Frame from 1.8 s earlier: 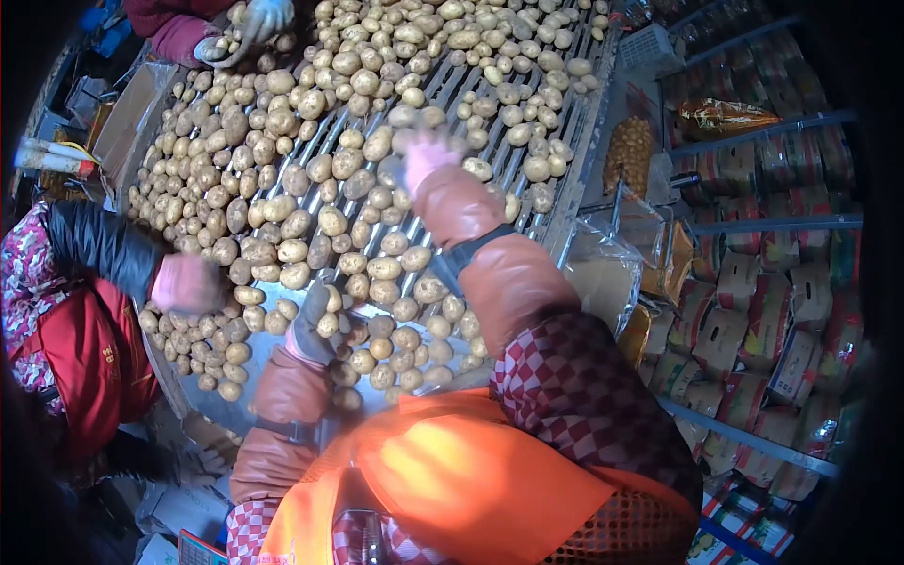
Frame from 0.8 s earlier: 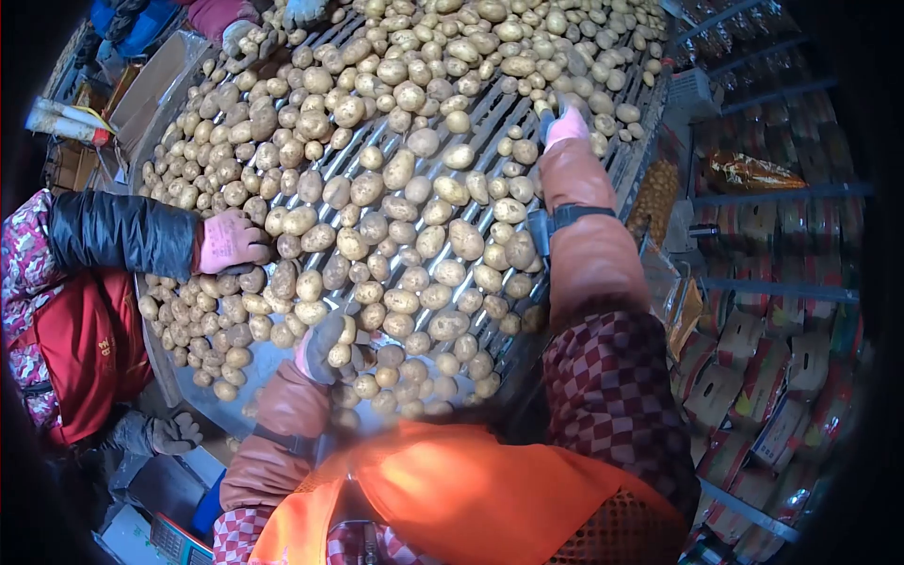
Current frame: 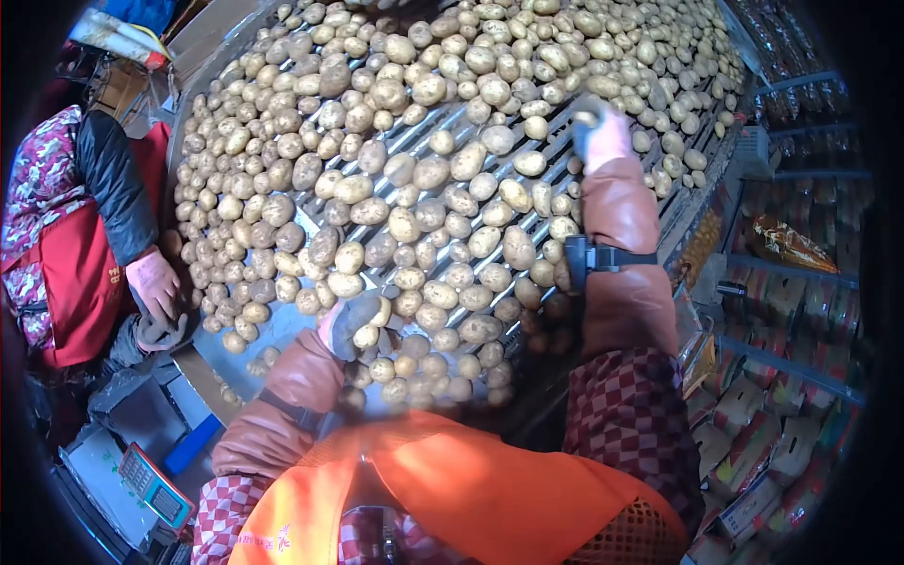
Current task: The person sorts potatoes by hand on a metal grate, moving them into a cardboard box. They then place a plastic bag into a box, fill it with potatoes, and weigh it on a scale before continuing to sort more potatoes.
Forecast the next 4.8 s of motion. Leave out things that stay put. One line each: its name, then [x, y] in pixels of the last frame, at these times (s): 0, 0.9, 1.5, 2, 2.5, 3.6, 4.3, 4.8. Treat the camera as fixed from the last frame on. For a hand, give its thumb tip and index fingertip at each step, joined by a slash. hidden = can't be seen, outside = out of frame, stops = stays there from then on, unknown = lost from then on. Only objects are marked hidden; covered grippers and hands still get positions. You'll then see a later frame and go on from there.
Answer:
handful of small yellow potatoes: [371, 325] [252, 439] [259, 459] [232, 479] [235, 467] hidden hidden hidden
handful of small yellow potatoes: [585, 119] [552, 131] [481, 358] [283, 465] [298, 364] [289, 460] [298, 439] [269, 452]
left hand: [372, 300]/[397, 295] [241, 440]/[253, 416] [247, 458]/[259, 441] [214, 476]/[224, 462] [219, 459]/[226, 449] [272, 408]/[272, 394] [272, 399]/[273, 393] [246, 428]/[246, 418]
right hand: [578, 123]/[578, 111] [551, 123]/[563, 100] [477, 359]/[449, 345] [266, 456]/[260, 440] [321, 371]/[285, 370] [272, 446]/[279, 445] [282, 423]/[284, 420] [256, 434]/[256, 436]

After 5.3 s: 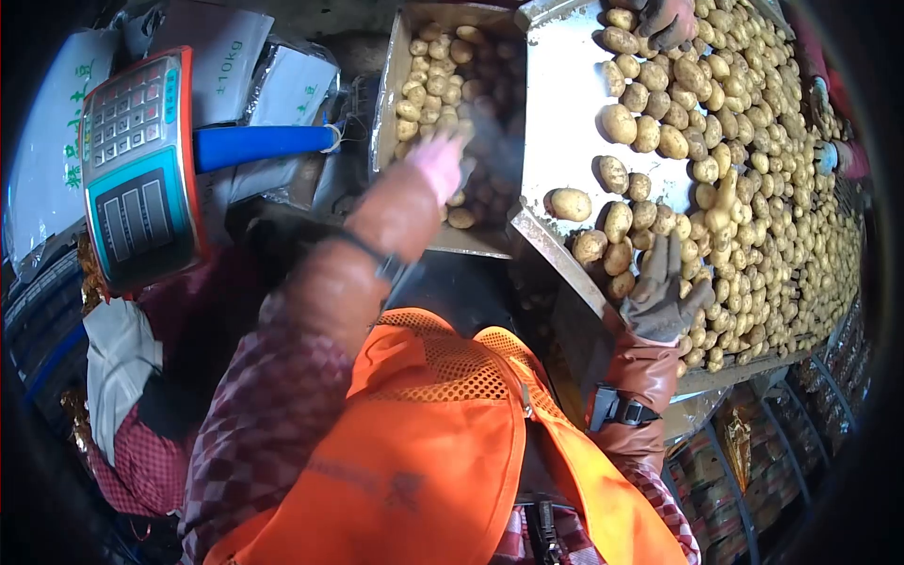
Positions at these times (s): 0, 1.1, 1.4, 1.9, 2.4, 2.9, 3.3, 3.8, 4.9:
left hand: [460, 165]/[462, 140] [437, 156]/[436, 146] [442, 157]/[432, 134] [439, 182]/[436, 178] [446, 165]/[435, 163] [448, 177]/[447, 184] [412, 210]/[405, 206] [343, 302]/[325, 288] [341, 249]/[333, 249]
right hand: [710, 285]/[674, 231] [667, 267]/[641, 229] [666, 265]/[640, 228] [664, 263]/[637, 227] [663, 262]/[637, 227] [662, 262]/[635, 227] [655, 258]/[633, 225] [649, 255]/[624, 230] [649, 266]/[628, 246]

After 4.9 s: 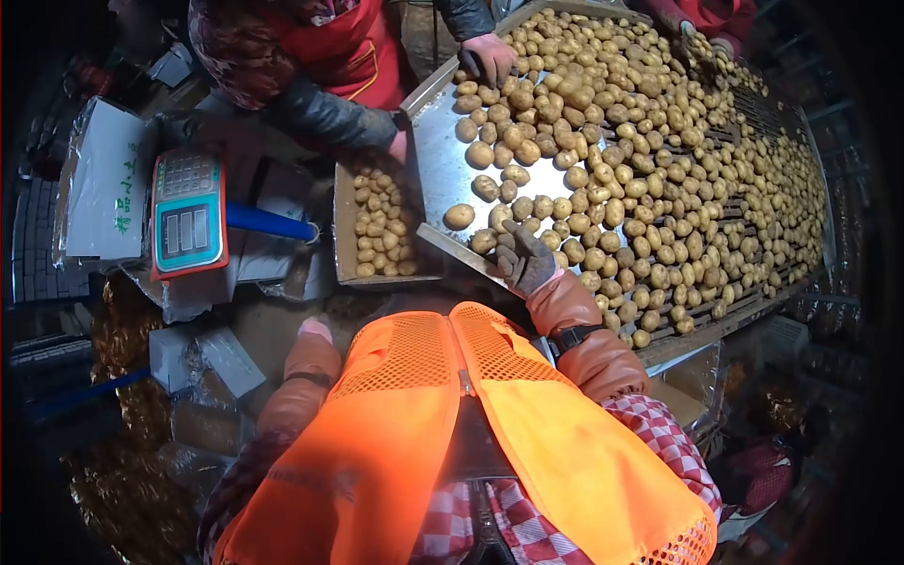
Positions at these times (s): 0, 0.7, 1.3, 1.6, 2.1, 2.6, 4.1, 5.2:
round yellow potato: hidden hidden hidden [613, 157] [520, 152] [453, 172] hidden hidden
left hand: [325, 316]/[319, 320] [332, 346]/[326, 343] [333, 341]/[326, 337] [332, 338]/[326, 333] unknown
right hand: [521, 228]/[503, 223] [477, 246]/[479, 251] [603, 201]/[606, 198] [601, 166]/[613, 157] [536, 158]/[520, 135] [455, 194]/[466, 133] [572, 198]/[572, 179] [461, 248]/[456, 218]

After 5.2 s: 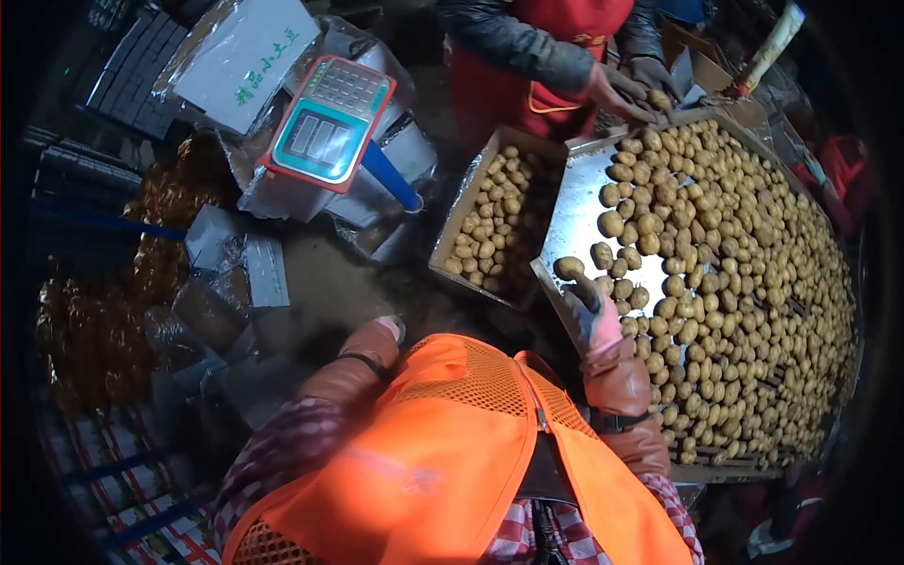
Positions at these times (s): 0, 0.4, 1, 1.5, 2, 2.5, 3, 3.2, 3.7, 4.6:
clear plastic liner bag: hidden hidden [460, 209] [472, 282] [472, 271] [501, 232] [492, 167] [488, 224] [468, 197] [468, 197]
left hand: [401, 333]/[400, 325] [418, 305]/[411, 305] [426, 229]/[430, 239] [428, 252]/[430, 259] [443, 235]/[444, 246] [449, 274]/[449, 286] [494, 184]/[509, 179] [471, 237]/[484, 238] [306, 244]/[303, 226] [213, 75]/[210, 71]
right hand: [567, 298]/[574, 270] [589, 302]/[594, 285] [574, 340]/[573, 324] [516, 320]/[522, 314] [518, 308]/[523, 307] [503, 294]/[503, 292] [506, 218]/[509, 200] [550, 255]/[555, 237] [569, 323]/[575, 315] [586, 310]/[578, 315]

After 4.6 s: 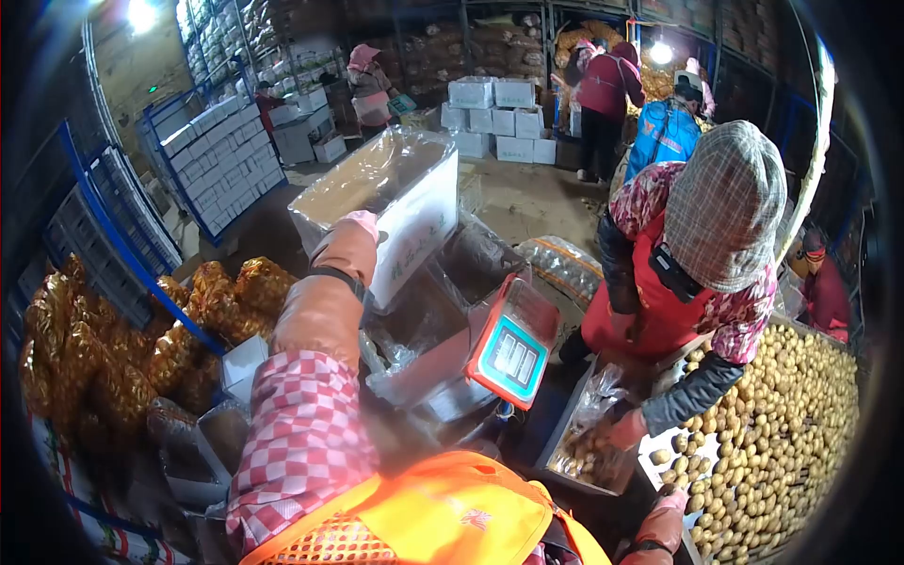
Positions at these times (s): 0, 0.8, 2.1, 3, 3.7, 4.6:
white cardboard box with green lettering and plastic lining: [384, 212] [342, 357] [743, 494] [693, 463] [528, 531] [606, 426]
left hand: [376, 234]/[368, 225] [245, 521]/[204, 487] outside/[697, 555] [634, 455]/[628, 436] [474, 509]/[466, 502] [568, 452]/[561, 443]
right hand: [670, 481]/[663, 487] [661, 491]/[661, 485] [789, 502]/[793, 490] [712, 536]/[723, 526] [692, 526]/[705, 514] [704, 527]/[710, 521]

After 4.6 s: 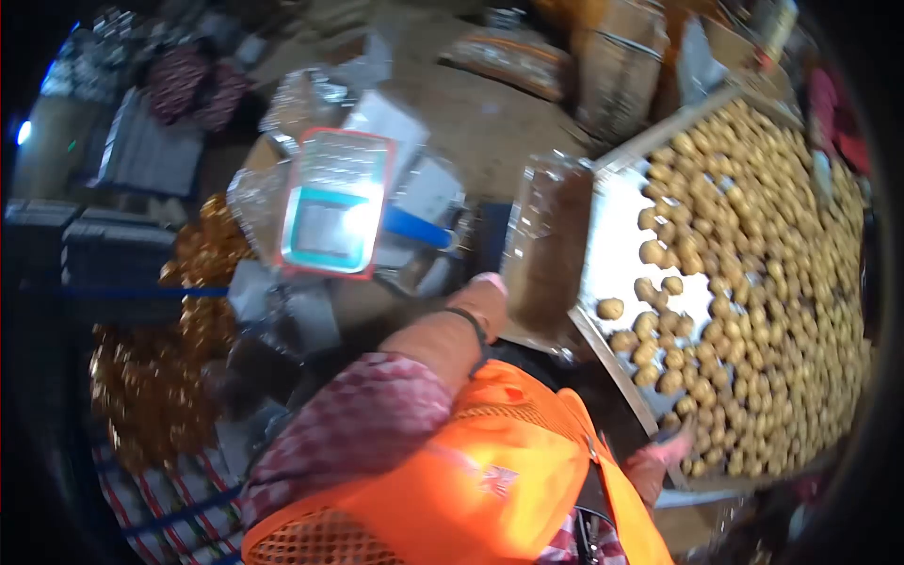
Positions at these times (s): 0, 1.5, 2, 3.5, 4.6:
white cardboard box with green lettering and plastic lining: [548, 254] [577, 239] stops
oval yellow potato: hidden [749, 360] [752, 415] hidden hidden
left hand: [501, 293]/[496, 280] [647, 322]/[659, 289] [653, 323]/[660, 290] unknown
right hand: [683, 418]/[694, 409] [731, 366]/[739, 355] [755, 420]/[762, 401] [785, 420]/[788, 418] [706, 450]/[725, 443]

